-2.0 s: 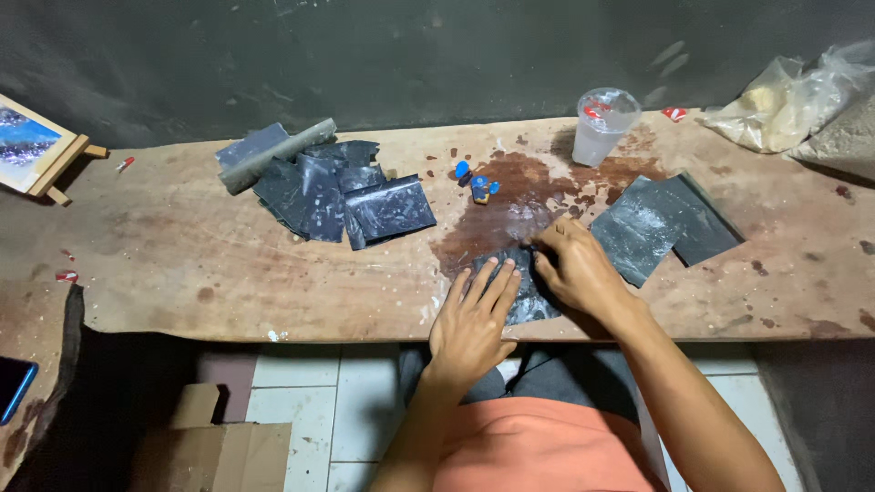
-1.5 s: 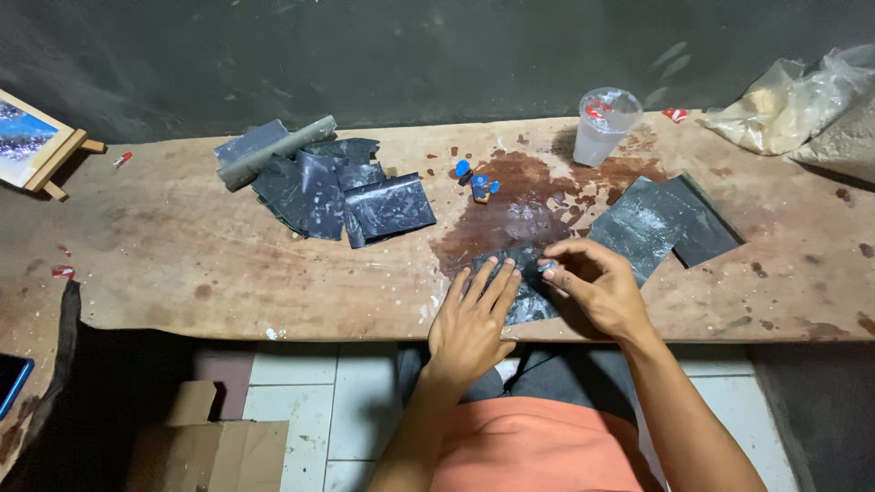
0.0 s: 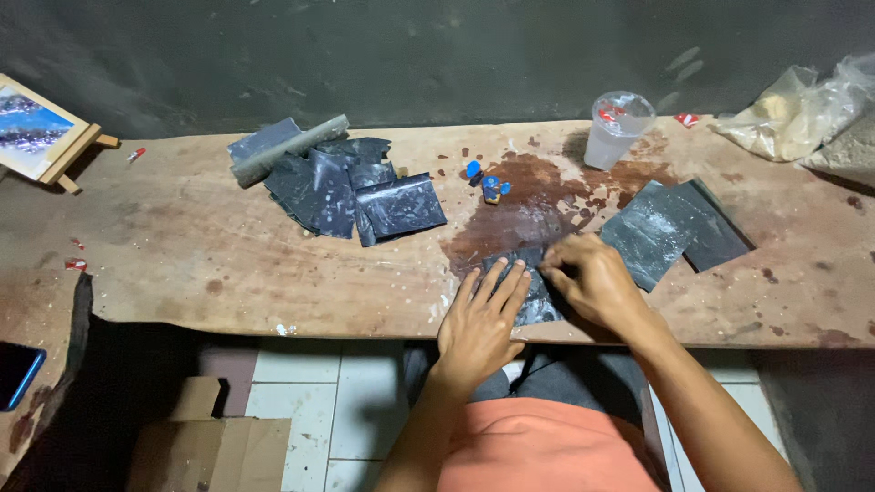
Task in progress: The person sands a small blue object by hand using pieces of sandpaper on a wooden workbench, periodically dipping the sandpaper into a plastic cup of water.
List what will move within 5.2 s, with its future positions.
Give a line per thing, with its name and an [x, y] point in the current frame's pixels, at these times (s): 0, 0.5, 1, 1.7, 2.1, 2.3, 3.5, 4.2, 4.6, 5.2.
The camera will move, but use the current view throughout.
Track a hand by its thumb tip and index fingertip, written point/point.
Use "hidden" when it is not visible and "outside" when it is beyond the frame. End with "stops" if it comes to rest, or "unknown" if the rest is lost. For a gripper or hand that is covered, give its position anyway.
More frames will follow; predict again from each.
right hand: [549, 275]/[548, 270] [543, 259]/[540, 253] [547, 271]/[544, 267] [539, 255]/[538, 252] [547, 274]/[545, 269] [535, 253]/[535, 251] [540, 259]/[542, 249] [547, 274]/[559, 271] [532, 256]/[537, 249] [529, 252]/[532, 246]

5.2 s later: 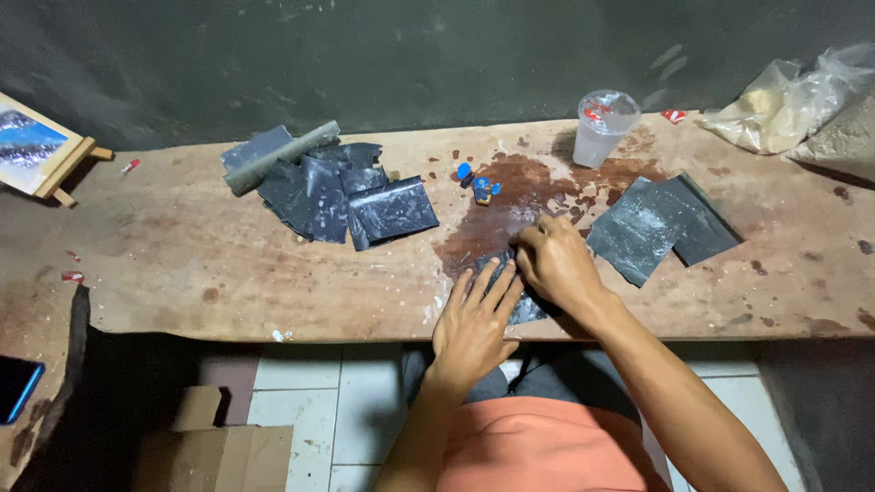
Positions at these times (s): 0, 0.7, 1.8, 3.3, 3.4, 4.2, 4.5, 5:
left hand: [514, 341]/[521, 281] [514, 339]/[522, 277] [536, 350]/[523, 298] [514, 317]/[531, 294] [514, 316]/[530, 293] [504, 329]/[526, 294] stops
right hand: [520, 253]/[523, 246] [546, 275]/[550, 269] [544, 285]/[545, 281] [549, 302]/[550, 298] [551, 307]/[553, 303] [532, 280]/[537, 275] [549, 311]/[553, 307] [539, 296]/[542, 286]

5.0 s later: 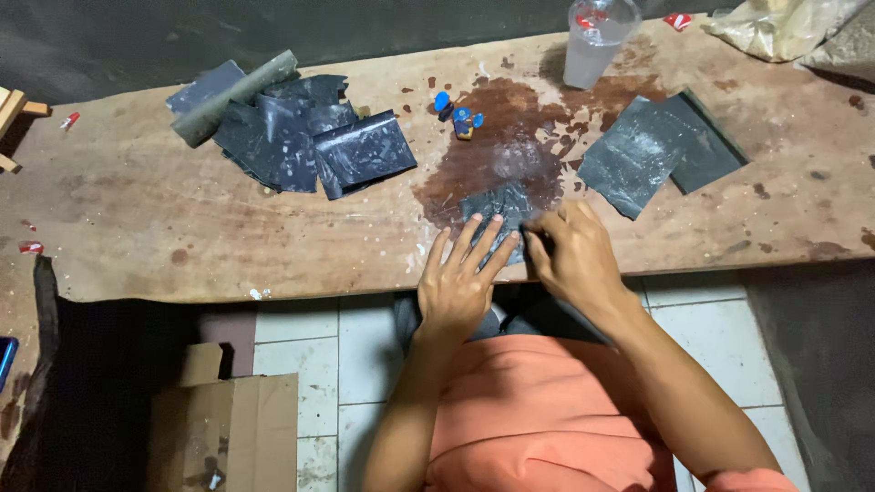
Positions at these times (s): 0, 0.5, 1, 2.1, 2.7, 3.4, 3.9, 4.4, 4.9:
right hand: [529, 237]/[531, 226] [518, 218]/[524, 216] [523, 231]/[526, 227] [548, 252]/[543, 243] [554, 246]/[551, 232] [520, 223]/[527, 221] [528, 243]/[538, 236] [532, 251]/[539, 244] [528, 236]/[535, 232]

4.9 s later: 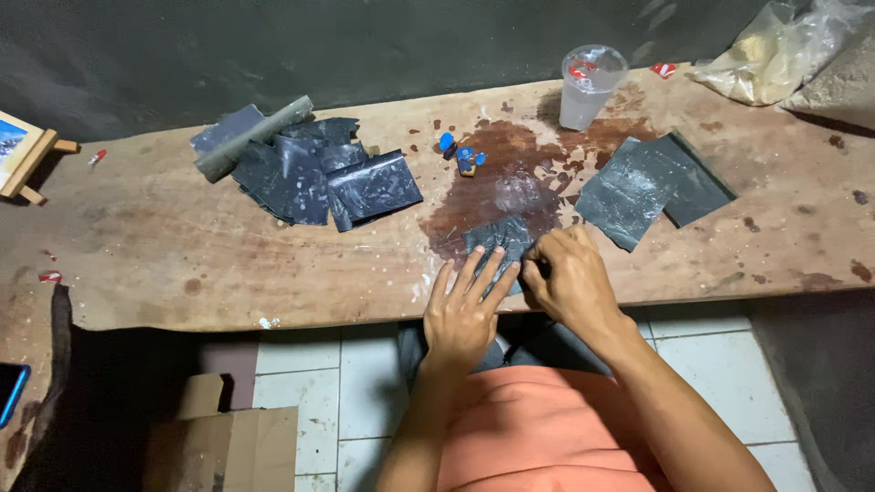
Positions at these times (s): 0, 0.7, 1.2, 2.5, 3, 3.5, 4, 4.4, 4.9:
small blue stone: hidden hidden hidden [603, 45] [529, 160] [526, 159] stops
blue stone with tan base: [466, 161] [466, 161] [466, 161] [466, 161] [466, 161] [466, 160] [503, 226] [519, 256] [523, 260]
left hand: [500, 298]/[516, 268] [488, 301]/[519, 265] [490, 302]/[519, 265] [492, 303]/[520, 264] [500, 298]/[518, 267] [501, 296]/[518, 268] [489, 300]/[505, 279] [493, 306]/[498, 282] [486, 312]/[501, 260]
right hand: [528, 265]/[535, 261] [610, 49]/[616, 49] [595, 81]/[590, 85] [610, 46]/[604, 28] [535, 156]/[532, 148] [466, 183]/[469, 157] [513, 236]/[505, 217] [527, 273]/[526, 264] [523, 244]/[519, 250]

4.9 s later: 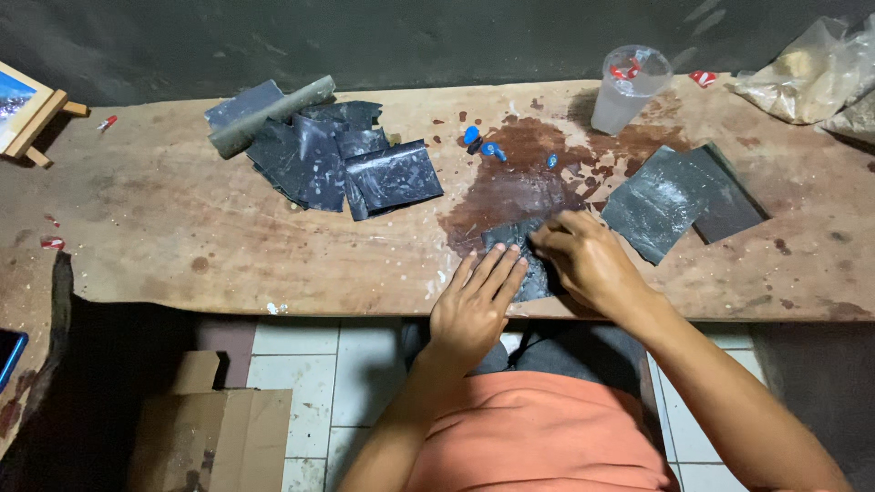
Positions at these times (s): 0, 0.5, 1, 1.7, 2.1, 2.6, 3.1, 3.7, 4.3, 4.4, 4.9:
blue stone with tan base: [546, 267] [549, 271] [553, 275] [515, 279] [507, 271] [497, 262] hidden hidden hidden hidden hidden
left hand: [500, 315]/[522, 264] [507, 291]/[527, 262] [507, 298]/[526, 263] [501, 303]/[508, 288] [499, 304]/[505, 295] [503, 303]/[506, 301] [503, 299]/[505, 302] [505, 302]/[505, 303] [500, 304]/[506, 298] stops
right hand: [546, 250]/[541, 255] [543, 246]/[534, 248] [559, 287]/[557, 287] [526, 287]/[522, 288] [517, 275]/[512, 282] [505, 270]/[504, 273] [503, 275]/[500, 278] [516, 254]/[506, 259] [527, 272]/[518, 277] [518, 250]/[509, 257] [522, 273]/[515, 279]

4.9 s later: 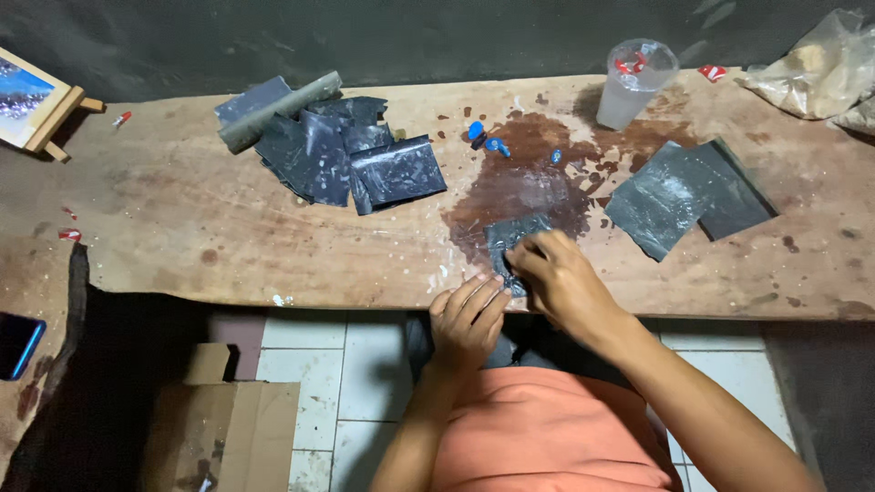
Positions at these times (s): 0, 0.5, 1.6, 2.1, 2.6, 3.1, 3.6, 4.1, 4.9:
blue stone with tan base: hidden [519, 283] hidden [510, 235] [521, 259] [531, 285] [522, 265] [514, 246] [514, 243]
right hand: [521, 269]/[515, 274] [531, 294]/[525, 296] [523, 249]/[514, 252] [524, 240]/[515, 242] [531, 276]/[528, 277] [549, 301]/[539, 295] [530, 260]/[523, 261] [520, 252]/[518, 252] [522, 249]/[519, 249]

